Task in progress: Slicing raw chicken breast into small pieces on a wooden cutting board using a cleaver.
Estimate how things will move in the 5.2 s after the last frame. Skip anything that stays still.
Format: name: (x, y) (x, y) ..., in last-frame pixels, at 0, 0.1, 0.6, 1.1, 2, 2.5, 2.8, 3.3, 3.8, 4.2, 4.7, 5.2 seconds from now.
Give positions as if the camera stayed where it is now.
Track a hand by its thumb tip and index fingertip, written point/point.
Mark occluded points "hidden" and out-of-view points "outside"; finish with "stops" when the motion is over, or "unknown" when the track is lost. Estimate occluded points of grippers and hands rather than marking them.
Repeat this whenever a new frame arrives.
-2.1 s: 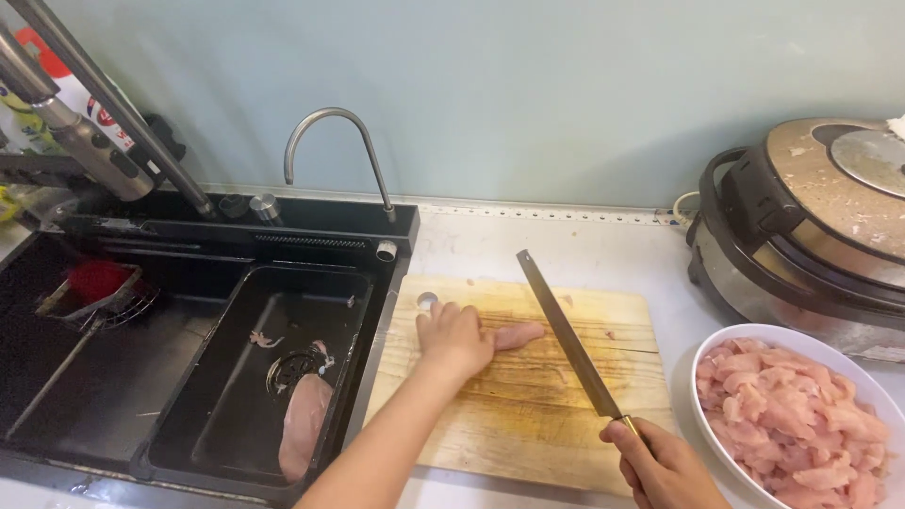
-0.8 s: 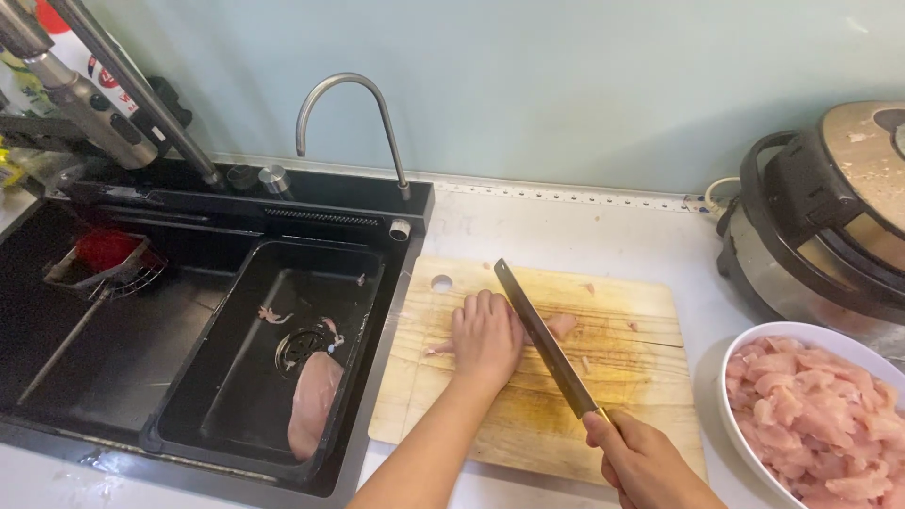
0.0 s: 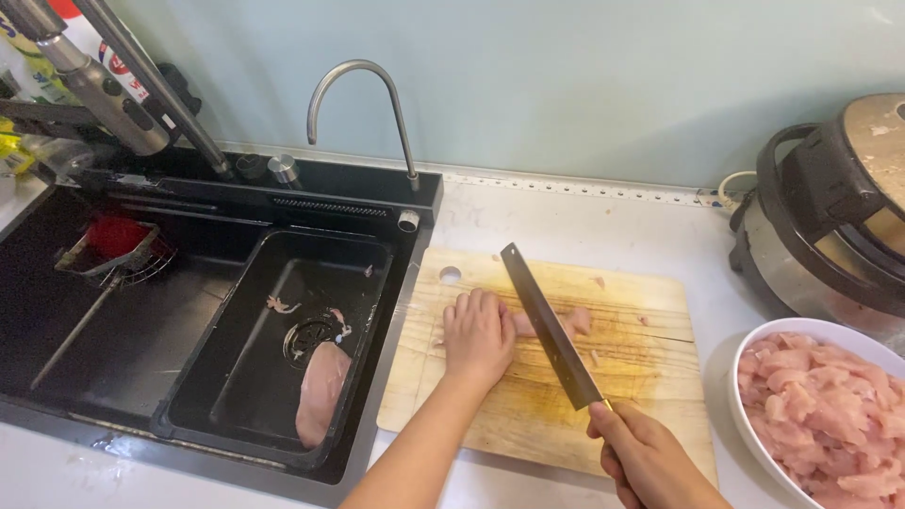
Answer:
cleaver with black handle: (564, 356) (557, 363) (532, 331) (543, 365) (548, 357) (501, 336) (601, 350) (646, 349) (597, 358) (612, 378) (610, 413) (651, 378)
raw chicken strip: (518, 325) (517, 328) (506, 330) (494, 333) (481, 341) (480, 342) (485, 343) (540, 354) (543, 354) (518, 339) (514, 368) (514, 368)
left hand: (506, 317)/(500, 314) (508, 319)/(502, 315) (506, 320)/(501, 316) (494, 324)/(488, 321) (475, 328)/(470, 326) (481, 329)/(476, 321) (483, 348)/(474, 339) (539, 369)/(522, 313) (538, 349)/(527, 341) (521, 350)/(485, 301) (481, 336)/(474, 314) (481, 340)/(477, 320)
right hand: (595, 402)/(594, 435) (586, 408)/(587, 441) (546, 357)/(547, 387) (572, 406)/(573, 441) (584, 405)/(581, 436) (513, 363)/(520, 393) (633, 386)/(618, 422) (684, 397)/(667, 428) (628, 410)/(618, 438) (644, 442)/(650, 456) (643, 487)/(665, 495) (659, 462)/(674, 488)

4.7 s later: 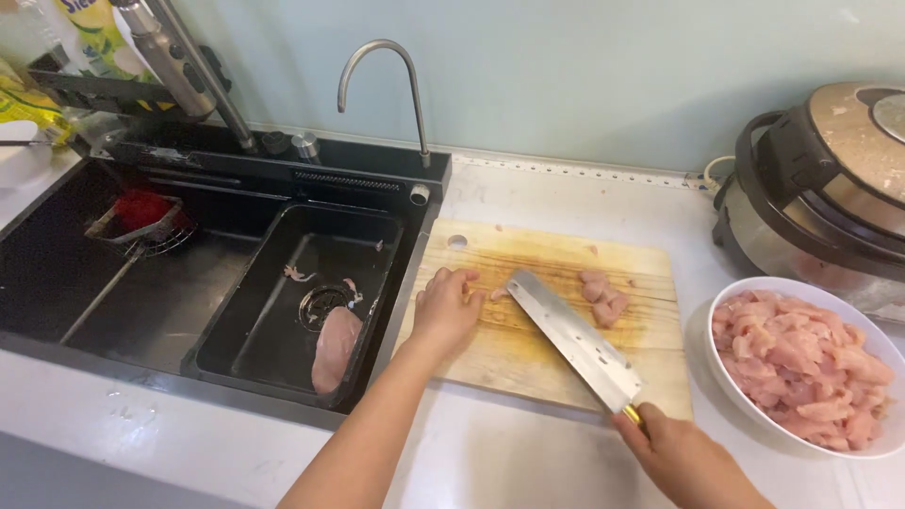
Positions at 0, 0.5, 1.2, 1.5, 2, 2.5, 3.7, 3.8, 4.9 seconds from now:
cleaver with black handle: (594, 362) (629, 326) (586, 374) (598, 356) (598, 342) (634, 329) (655, 346) (655, 349) (591, 360)
raw chicken strip: (499, 293) (499, 293) (499, 293) (499, 293) (499, 293) (555, 296) hidden hidden hidden
left hand: (481, 295)/(475, 278) (481, 300)/(477, 283) (479, 297)/(477, 281) (479, 293)/(477, 278) (473, 280)/(477, 270) (526, 311)/(531, 290) (594, 304)/(596, 278) (577, 299)/(582, 271) (482, 295)/(465, 250)
right hand: (621, 422)/(641, 431) (634, 394)/(648, 420) (611, 431)/(637, 439) (623, 410)/(639, 423) (626, 393)/(645, 432) (653, 366)/(650, 410) (673, 393)/(664, 436) (675, 403)/(665, 442) (611, 402)/(632, 440)

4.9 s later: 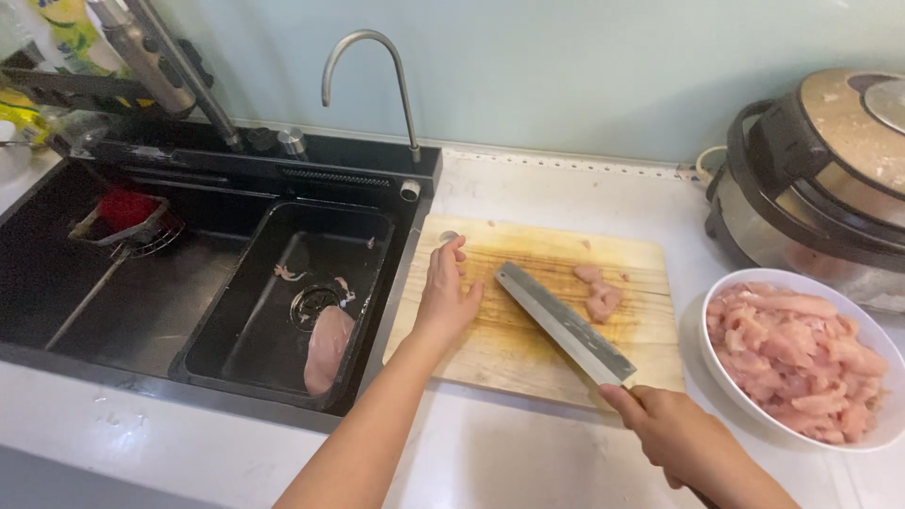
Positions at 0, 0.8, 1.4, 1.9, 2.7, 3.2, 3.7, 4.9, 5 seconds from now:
cleaver with black handle: (588, 348) (618, 329) (616, 330) (638, 312) (613, 302) (652, 331) (631, 303) (621, 336) (622, 332)
small raw chicken piece: hidden (517, 286) (517, 286) (525, 294) (766, 292) hidden hidden hidden hidden
small raw chicken piece: hidden hidden hidden hidden hidden (602, 305) (529, 286) stops
left hand: (479, 284)/(461, 240) (480, 287)/(463, 246) (484, 286)/(470, 249) (510, 295)/(535, 262) (761, 303)/(784, 272) (594, 321)/(608, 297) (517, 308)/(501, 255) (488, 300)/(484, 269) (484, 293)/(485, 265)
right hand: (608, 389)/(629, 426) (629, 403)/(651, 436) (630, 395)/(651, 431) (658, 341)/(659, 396) (661, 398)/(653, 437) (675, 380)/(658, 427) (639, 371)/(649, 403) (636, 381)/(654, 426) (637, 392)/(653, 424)

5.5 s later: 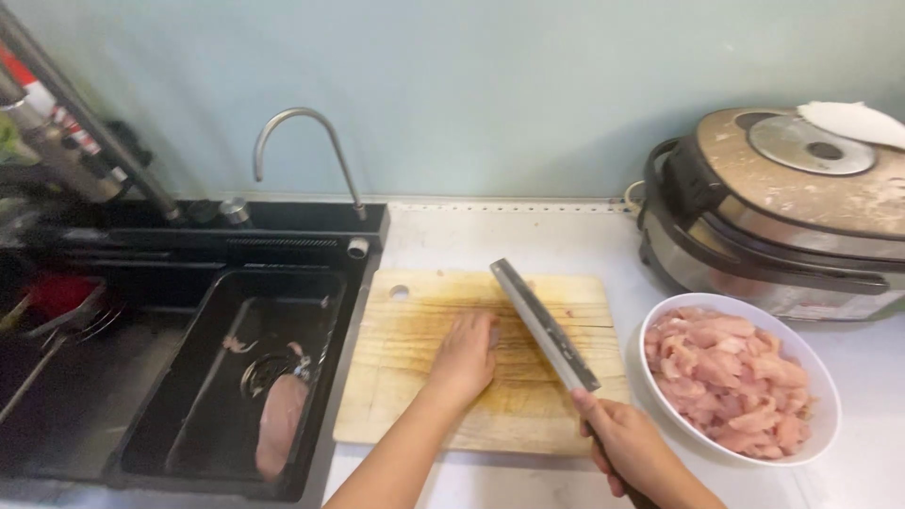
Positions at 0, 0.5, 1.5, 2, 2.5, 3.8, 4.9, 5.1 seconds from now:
cleaver with black handle: (564, 353) (552, 351) (603, 352) (605, 354) (548, 374) (566, 383) (573, 359) (575, 366)
small raw chicken piece: (492, 336) (772, 321) hidden hidden hidden hidden hidden hidden
small raw chicken piece: hidden hidden (531, 306) (523, 306) hidden (477, 328) (497, 343) (503, 342)
left hand: (485, 351)/(491, 319) (775, 344)/(783, 315) (517, 314)/(527, 290) (515, 314)/(519, 293) (432, 336)/(425, 308) (443, 346)/(437, 325) (494, 354)/(495, 347) (494, 359)/(496, 354)
right hand: (579, 389)/(587, 438) (582, 418)/(591, 457) (623, 403)/(619, 447) (625, 402)/(622, 446) (575, 427)/(595, 439) (591, 445)/(619, 465) (589, 403)/(595, 448) (587, 407)/(594, 453)

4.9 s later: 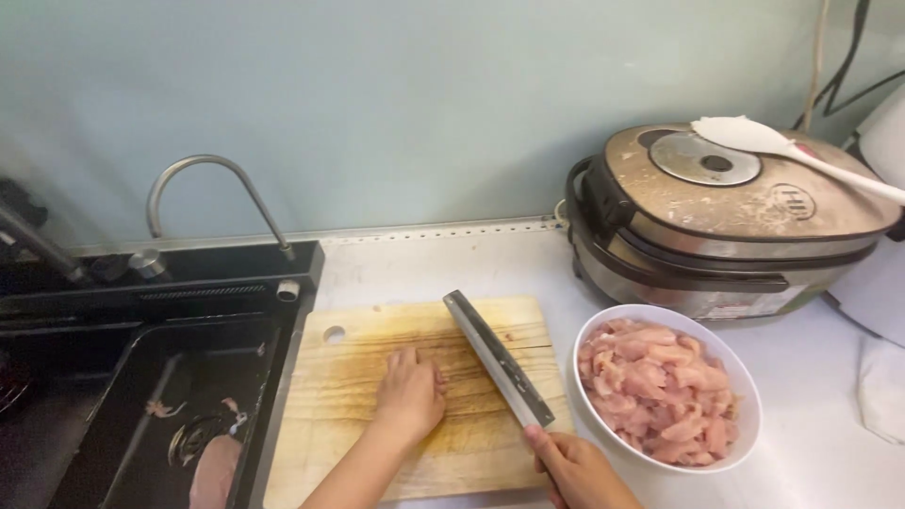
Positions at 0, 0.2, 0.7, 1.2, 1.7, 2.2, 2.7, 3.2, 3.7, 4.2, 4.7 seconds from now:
cleaver with black handle: (515, 385) (518, 391) (505, 381) (549, 368) (542, 388) (491, 419) (508, 375) (501, 423) (501, 383) (533, 410) (557, 382)
small raw chicken piece: hidden hidden hidden (489, 353) (418, 361) (409, 371) (399, 382) (399, 382) (410, 384) (539, 329) hidden
left hand: (437, 390)/(437, 382) (436, 395)/(437, 390) (698, 377)/(726, 340) (480, 363)/(488, 331) (433, 369)/(416, 360) (394, 386)/(364, 349) (376, 386)/(360, 362) (370, 394)/(364, 370) (399, 374)/(391, 354) (544, 354)/(548, 320) (514, 320)/(523, 303)
right hand: (532, 429)/(543, 474) (531, 433)/(544, 478) (547, 441)/(552, 466) (568, 415)/(568, 461) (563, 437)/(571, 476) (516, 469)/(546, 496) (522, 446)/(553, 475) (521, 473)/(547, 502) (526, 434)/(541, 482) (541, 441)/(553, 490) (576, 431)/(575, 479)

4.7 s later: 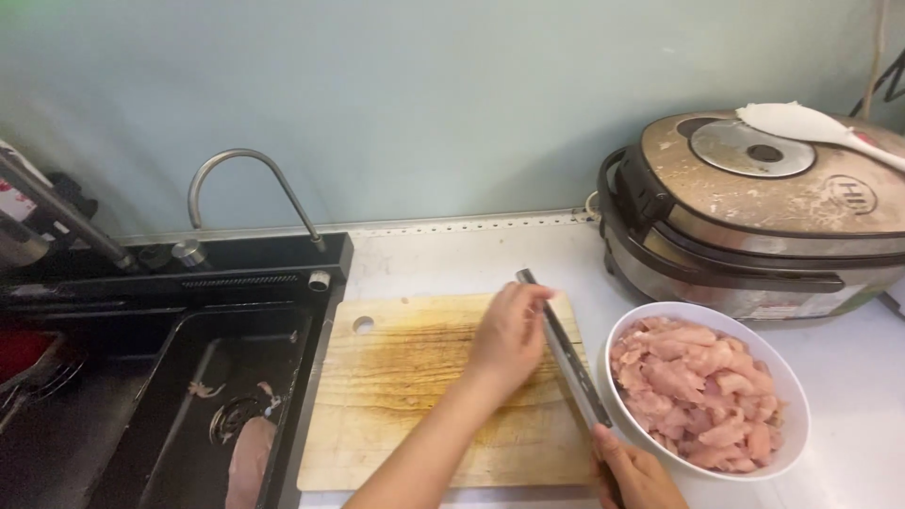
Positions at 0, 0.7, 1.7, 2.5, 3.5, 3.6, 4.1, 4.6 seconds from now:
cleaver with black handle: (580, 379) (566, 392) (545, 414) (563, 398) (470, 365) stops
white bowl of sliced chicken: (706, 392) (706, 392) (706, 392) (706, 392) (706, 392) (699, 402) (765, 421) (816, 438)
small raw chicken piece: hidden (456, 354) hidden (449, 342) (646, 347) hidden hidden hidden
left hand: (538, 316)/(546, 299) (448, 363)/(448, 330) (417, 386)/(411, 356) (433, 361)/(431, 331) (664, 354)/(658, 324) (712, 354)/(706, 329) (836, 380)/(865, 369) (858, 408)/(857, 369)
right hand: (598, 430)/(597, 477) (585, 440)/(596, 487) (558, 456)/(578, 487) (573, 449)/(597, 500) (803, 399)/(821, 380) (792, 428)/(815, 419) (882, 461)/(853, 458) outside/(895, 473)

